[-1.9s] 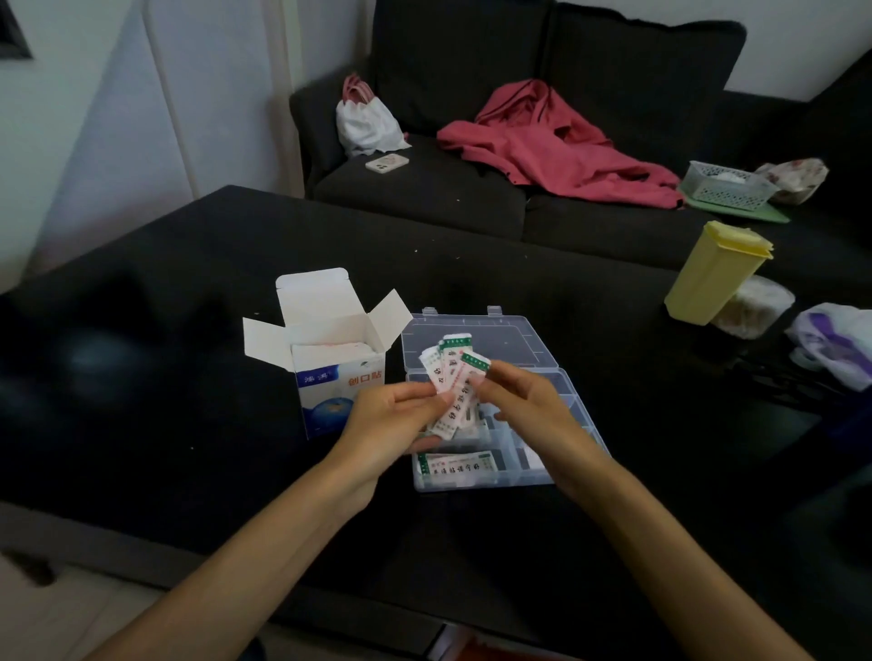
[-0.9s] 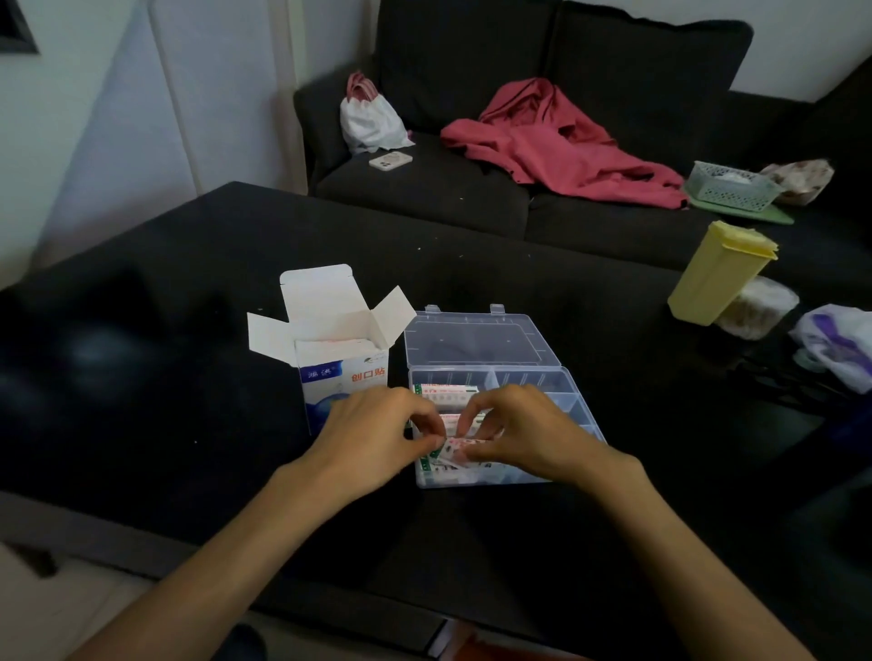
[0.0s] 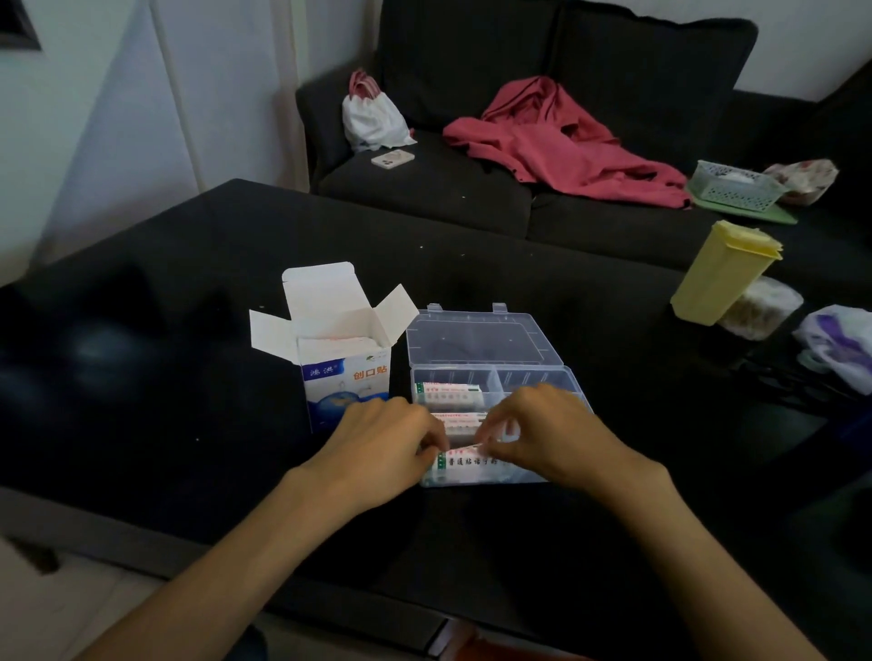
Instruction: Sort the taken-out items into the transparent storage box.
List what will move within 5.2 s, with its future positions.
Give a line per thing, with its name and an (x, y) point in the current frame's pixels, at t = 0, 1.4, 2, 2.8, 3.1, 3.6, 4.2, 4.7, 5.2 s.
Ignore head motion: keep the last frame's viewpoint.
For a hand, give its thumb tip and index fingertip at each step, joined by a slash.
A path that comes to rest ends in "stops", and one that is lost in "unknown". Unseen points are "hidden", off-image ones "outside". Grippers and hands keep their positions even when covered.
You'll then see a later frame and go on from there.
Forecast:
blue and white bandage carton: (343, 371) (343, 371) (343, 371) (343, 371) (343, 371) (343, 371) (330, 365) (323, 354) (334, 361)
left hand: (443, 441)/(459, 432) (465, 467)/(466, 439) (447, 445)/(457, 439) (449, 443)/(456, 433) (444, 445)/(453, 438) (439, 442)/(453, 436) (303, 337)/(282, 326) (280, 344)/(287, 345) (287, 350)/(295, 351)
right hand: (474, 443)/(467, 433) (506, 441)/(509, 439) (480, 449)/(504, 425) (502, 452)/(509, 458) (491, 452)/(503, 445) (486, 456)/(493, 448) (351, 380)/(351, 350) (337, 368)/(345, 338) (325, 383)/(316, 359)

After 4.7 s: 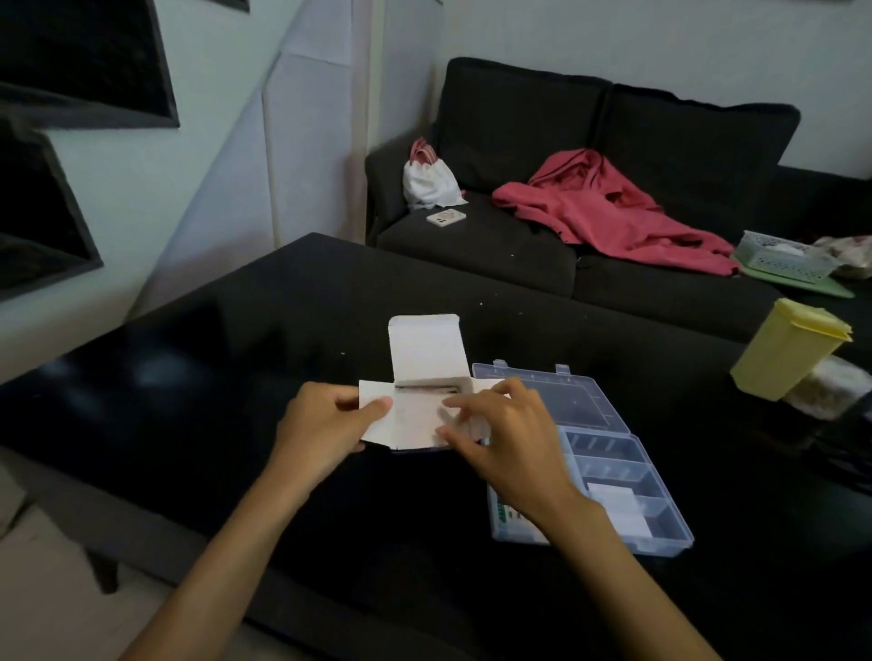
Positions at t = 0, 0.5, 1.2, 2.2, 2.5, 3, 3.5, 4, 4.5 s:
small stack of wrapped bandages: hidden hidden (502, 395) (539, 464) (541, 454) (526, 454) (481, 412) (489, 415) (501, 428)
wrapped bandage strip: hidden hidden hidden hidden hidden (560, 457) (549, 507) (538, 521) (539, 517)
left hand: (387, 395)/(392, 397) (392, 401)/(397, 402) (375, 359)/(377, 368) (527, 473)/(535, 450) (533, 459)/(534, 428) (522, 444)/(523, 424) (465, 396)/(468, 382) (474, 398)/(476, 385) (487, 411)/(493, 403)
right hand: (436, 421)/(440, 393) (427, 435)/(417, 412) (506, 392)/(503, 373) (555, 448)/(546, 425) (551, 454)/(550, 444) (544, 456)/(539, 450) (547, 498)/(529, 488) (532, 502)/(528, 499) (538, 504)/(541, 502)

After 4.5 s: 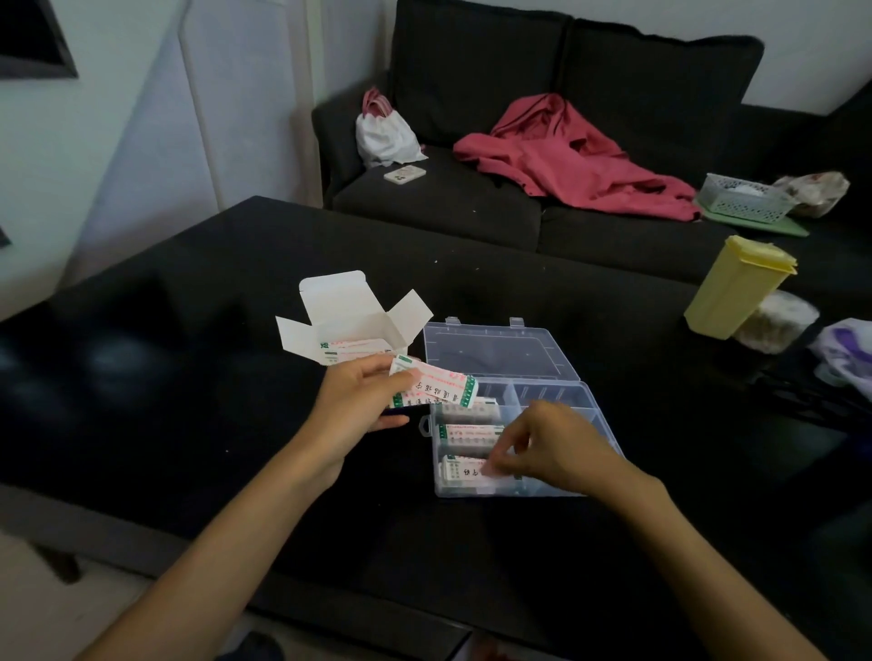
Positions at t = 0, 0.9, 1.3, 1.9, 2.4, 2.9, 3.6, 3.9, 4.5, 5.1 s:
small stack of wrapped bandages: (433, 384) (452, 394) (470, 439) (489, 432) (477, 462) (482, 467) stops
left hand: (419, 367)/(423, 359) (453, 388)/(465, 382) (490, 434)/(485, 443) (474, 438)/(479, 405) (470, 448)/(466, 429) (481, 462)/(470, 442) (463, 457)/(460, 453) (459, 454)/(455, 453) (465, 450)/(462, 450) (342, 343)/(338, 314)
right hand: (480, 457)/(484, 455) (473, 407)/(472, 390) (487, 424)/(482, 403) (509, 439)/(508, 416) (495, 451)/(484, 444) (491, 454)/(499, 441) (511, 447)/(523, 431) (497, 455)/(521, 452) (496, 466)/(518, 458) (435, 358)/(429, 313)

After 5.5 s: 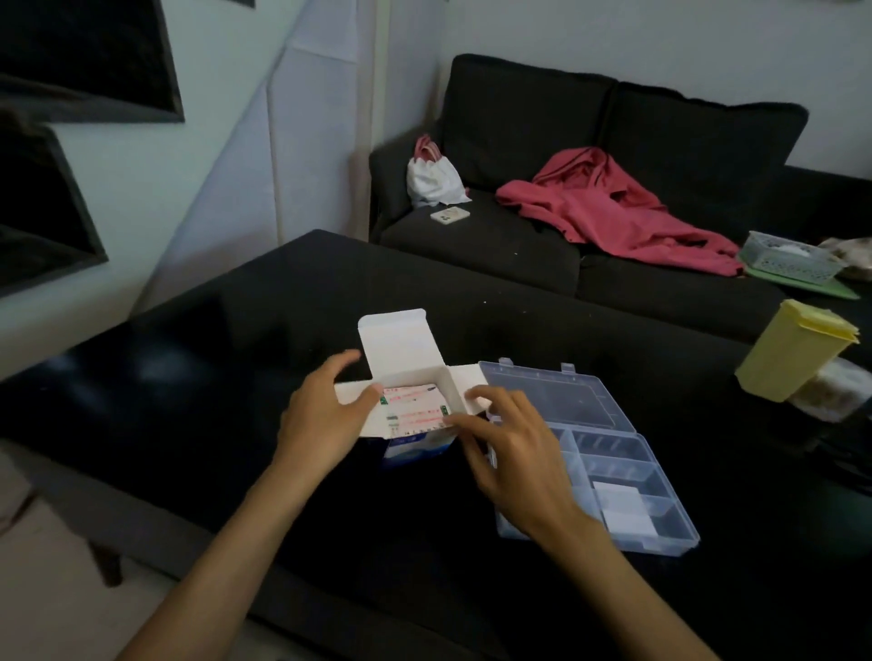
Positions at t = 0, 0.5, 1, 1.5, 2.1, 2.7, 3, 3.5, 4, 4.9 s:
blue and white bandage carton: (414, 410) (433, 425) (435, 424) (431, 422) (442, 399) stops
thick stack of wrapped bandages: hidden hidden (445, 450) (470, 373) (513, 398) (530, 430) (522, 438) (475, 401) (475, 403) (508, 429)
wrapped bandage strip: hidden hidden hidden hidden hidden hidden (542, 455) (566, 445) (534, 468) (545, 475)
left hand: (380, 383)/(375, 354) (405, 402)/(406, 386) (407, 396)/(405, 380) (397, 400)/(396, 376) (420, 336)/(413, 329) (530, 440)/(551, 422) (528, 459)/(547, 436) (477, 407)/(478, 386) (476, 406)/(477, 383) (522, 443)/(521, 429)
right hand: (451, 439)/(444, 423) (418, 452)/(409, 412) (431, 454)/(426, 428) (474, 373)/(476, 353) (514, 397)/(504, 393) (538, 426)/(539, 404) (548, 447)/(546, 426) (571, 429)/(577, 407) (534, 450)/(540, 442) (527, 434)/(526, 434)

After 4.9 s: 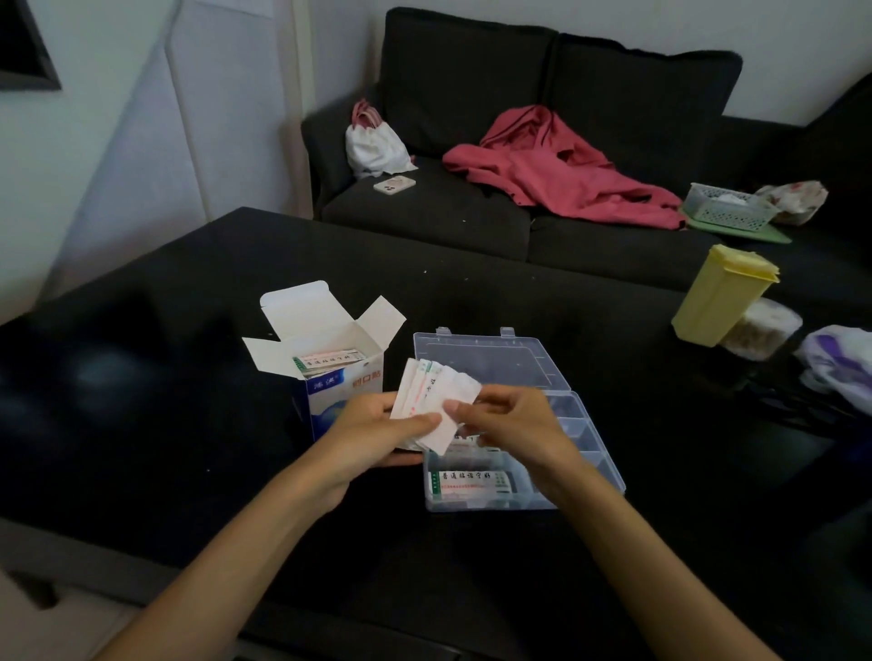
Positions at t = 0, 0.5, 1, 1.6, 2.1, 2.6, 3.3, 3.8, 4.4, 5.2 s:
thick stack of wrapped bandages: (426, 401) (407, 390) (405, 394) (391, 388) (415, 398) (423, 390) (394, 372) (432, 407) (437, 405) (440, 378)
wrapped bandage strip: (451, 413) (457, 395) (447, 405) (458, 441) (464, 444) (464, 444) hidden hidden hidden hidden
wrapped bandage strip: hidden hidden hidden (398, 390) (426, 405) (452, 409) (462, 438) (464, 447) stops
left hand: (439, 414)/(440, 400) (416, 402)/(424, 384) (413, 401)/(424, 391) (395, 387)/(398, 365) (419, 398)/(428, 394) (424, 398)/(437, 396) (392, 373)/(405, 359) (442, 417)/(444, 409) (436, 386)/(458, 394) (427, 366)/(443, 372)
right hand: (445, 404)/(447, 404) (465, 384)/(467, 384) (459, 413)/(461, 401) (469, 430)/(454, 429) (459, 372)/(456, 383) (462, 399)/(454, 402) (465, 427)/(468, 402) (460, 383)/(456, 386) (462, 386)/(456, 374) (463, 377)/(467, 368)

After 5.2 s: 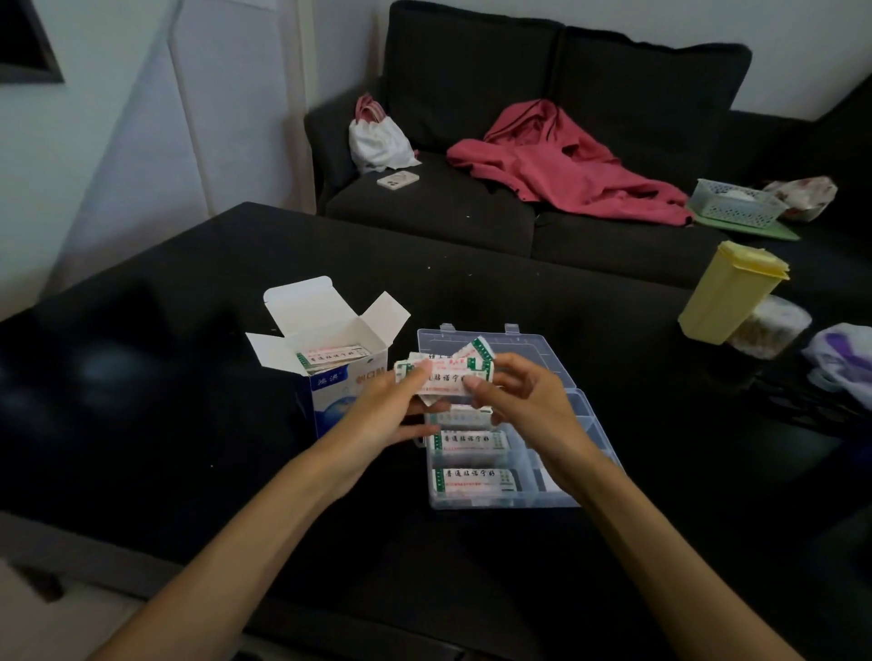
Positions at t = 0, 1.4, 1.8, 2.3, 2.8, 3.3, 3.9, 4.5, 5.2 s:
thick stack of wrapped bandages: (446, 375) (455, 406) (457, 414) (457, 415) (458, 416) (458, 416) (457, 417) (447, 418) hidden
left hand: (432, 363)/(448, 369) (435, 386)/(452, 386) (449, 400)/(452, 399) (438, 402)/(448, 395) (436, 403)/(453, 401) (443, 401)/(453, 401) (441, 403)/(452, 398) (338, 324)/(343, 293) (306, 390)/(312, 369)
right hand: (468, 374)/(472, 365) (465, 399)/(467, 399) (460, 405)/(464, 404) (487, 402)/(490, 407) (486, 402)/(497, 398) (482, 411)/(501, 408) (482, 412)/(500, 405) (421, 348)/(410, 298) (369, 368)/(362, 343)

